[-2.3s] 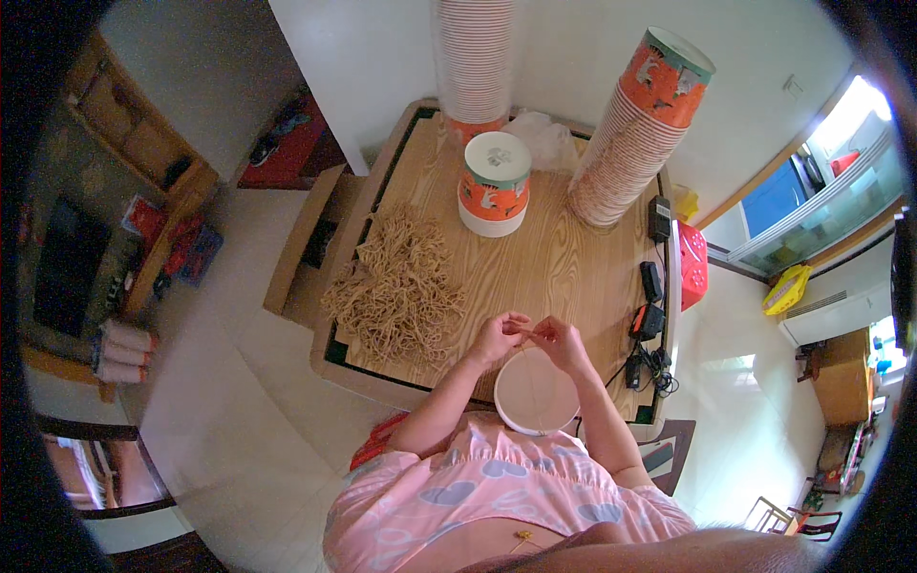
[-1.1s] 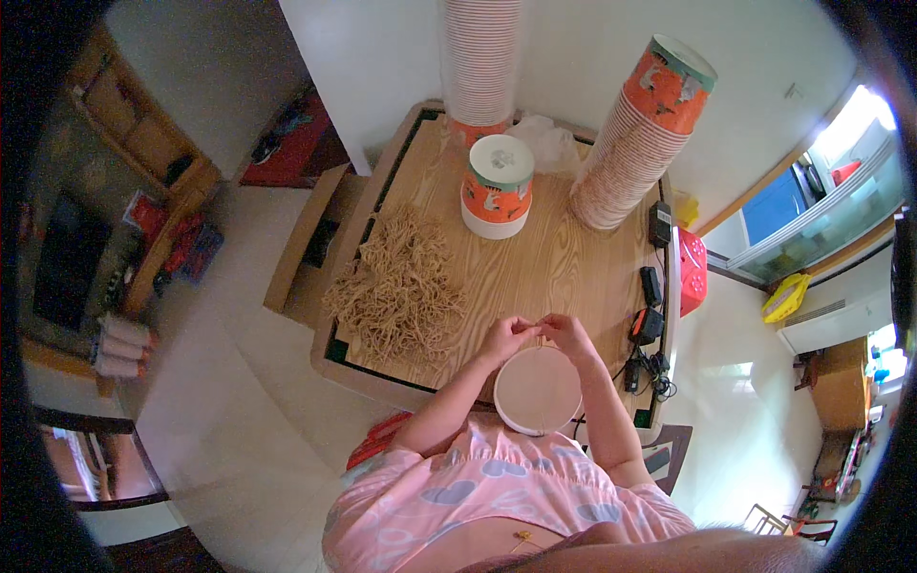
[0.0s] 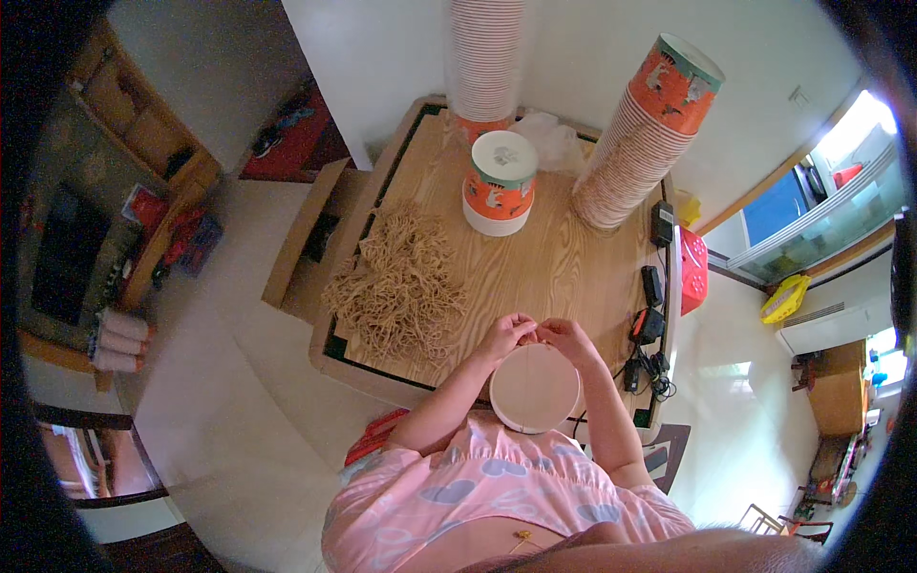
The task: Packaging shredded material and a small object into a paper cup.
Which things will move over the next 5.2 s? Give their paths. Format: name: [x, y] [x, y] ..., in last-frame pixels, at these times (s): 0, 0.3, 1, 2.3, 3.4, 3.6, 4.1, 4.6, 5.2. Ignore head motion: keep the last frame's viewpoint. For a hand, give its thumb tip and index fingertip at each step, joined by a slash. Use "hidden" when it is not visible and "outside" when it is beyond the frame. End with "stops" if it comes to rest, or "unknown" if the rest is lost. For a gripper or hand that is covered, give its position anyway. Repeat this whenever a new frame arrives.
orange paper cup with green band: [534, 388] [534, 388] [533, 391] [527, 392] [528, 385] [527, 386] [529, 386] [533, 368] [529, 383]
piece of brown twine: [539, 335] [541, 336] [546, 345] [531, 351] [543, 368] [539, 372] [536, 368] [546, 325] [535, 333]
left hand: [534, 324]/[534, 326] [534, 323]/[534, 326] [518, 325]/[517, 323] [526, 345]/[521, 348] [527, 369]/[524, 364] [529, 368]/[526, 363] [530, 364]/[526, 359] [525, 329]/[522, 318] [532, 324]/[529, 318]
right hand: [539, 332]/[537, 337] [539, 330]/[540, 335] [548, 343]/[547, 347] [542, 350]/[543, 351] [547, 374]/[553, 366] [544, 379]/[548, 366] [547, 377]/[546, 368] [576, 348]/[574, 327] [540, 341]/[545, 334]

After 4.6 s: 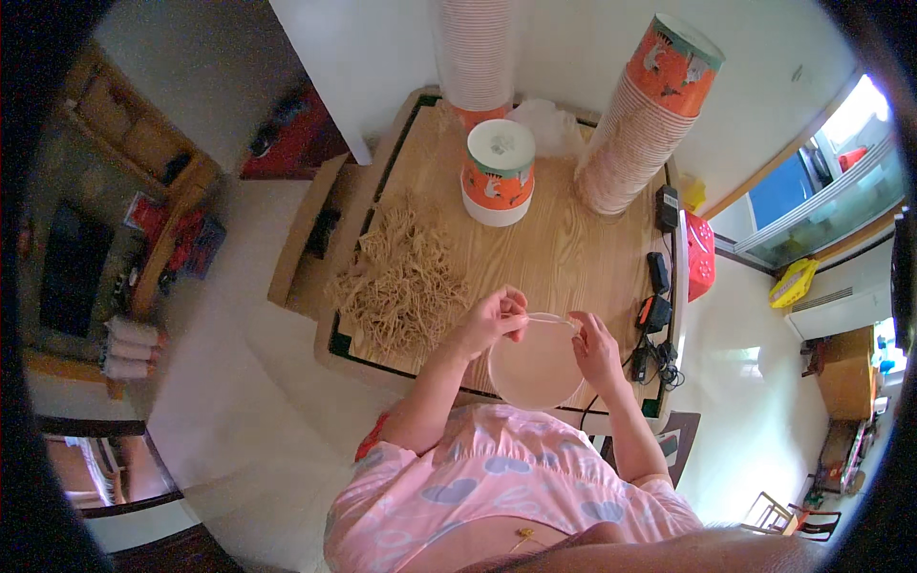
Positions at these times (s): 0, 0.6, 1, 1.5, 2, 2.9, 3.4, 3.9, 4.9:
orange paper cup with green band: [536, 361] [533, 374] [528, 371] [571, 314] [706, 143] [710, 26] [686, 42] [678, 55] [674, 64]
left hand: [526, 321]/[523, 311] [535, 315]/[532, 309] [526, 334]/[523, 327] [564, 348]/[576, 344] [519, 310]/[518, 294] [515, 318]/[513, 298] stops
right hand: [579, 340]/[576, 318] [544, 332]/[548, 325] [559, 326]/[556, 328] [615, 289]/[612, 281] [784, 184]/[782, 167] [776, 43]/[769, 32] [752, 50]/[745, 40] [738, 59]/[732, 51] [738, 96]/[719, 57]

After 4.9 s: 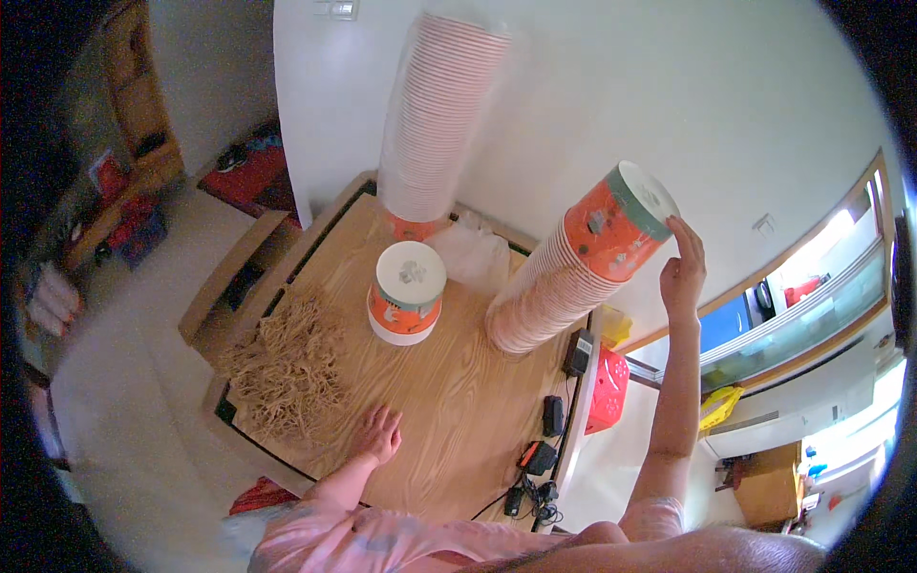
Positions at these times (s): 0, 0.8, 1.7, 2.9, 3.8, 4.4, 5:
orange paper cup with green band: [407, 286] [407, 286] [417, 297] [420, 270] [418, 448] [412, 467] [404, 478]
left hand: [397, 434]/[397, 414] [396, 409]/[394, 394] [374, 298]/[373, 298] [369, 276]/[372, 278] [359, 417]/[367, 401] [340, 438]/[355, 417] [346, 450]/[349, 432]
right hand: [681, 265]/[673, 222] [507, 335]/[505, 324] [452, 318]/[449, 321] [465, 299]/[458, 308] [482, 457]/[506, 447] [500, 477]/[507, 467] [474, 467]/[486, 457]

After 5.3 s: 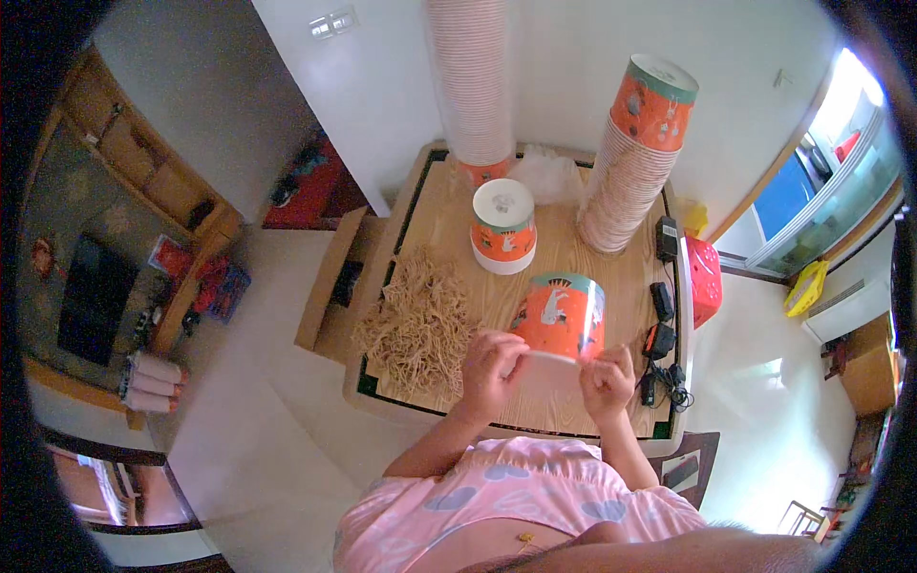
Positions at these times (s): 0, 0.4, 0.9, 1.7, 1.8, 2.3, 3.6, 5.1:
orange paper cup with green band: [556, 327] [555, 330] [553, 340] [548, 372] [550, 373] [550, 365] stops
piece of brown twine: hidden hidden hidden hidden hidden [456, 341] [526, 371] [558, 358]
left hand: [524, 356]/[520, 345] [548, 374]/[539, 365] [551, 368]/[547, 357] [475, 354]/[474, 355] [469, 357]/[467, 358] [463, 340]/[461, 341] [528, 380]/[524, 377] [556, 371]/[553, 355]
right hand: [585, 361]/[589, 361] [575, 381]/[581, 383] [581, 378]/[579, 364] [580, 348]/[582, 338] [581, 349]/[583, 340] [589, 340]/[592, 332] [537, 363]/[528, 368] [561, 362]/[559, 364]

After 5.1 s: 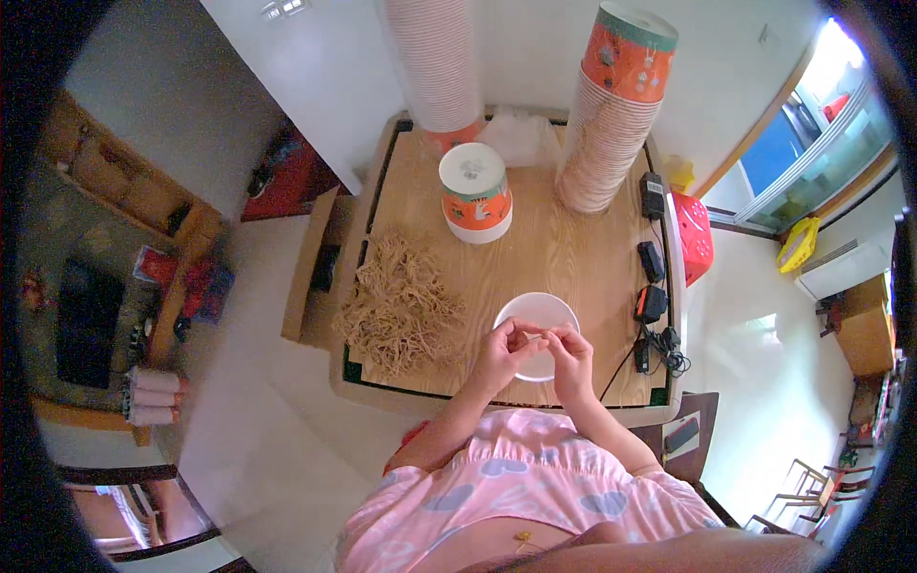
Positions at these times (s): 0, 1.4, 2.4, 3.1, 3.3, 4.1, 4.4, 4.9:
orange paper cup with green band: [537, 334] [537, 334] [529, 340] [526, 341] [528, 341] [549, 370] [552, 376] [544, 380]
piece of brown twine: [542, 332] [548, 342] [554, 309] [555, 307] [557, 307] [554, 320] [551, 322] [537, 328]
left hand: [541, 346]/[537, 329] [549, 346]/[545, 343] [547, 312]/[545, 315] [546, 310]/[544, 312] [547, 310]/[545, 310] [547, 328]/[544, 324] [550, 322]/[548, 321] [539, 317]/[538, 318]
right hand: [546, 337]/[543, 338] [557, 346]/[559, 345] [566, 314]/[562, 302] [561, 306]/[557, 304] [560, 304]/[555, 306] [560, 311]/[560, 311] [555, 316]/[556, 314] [538, 335]/[541, 330]

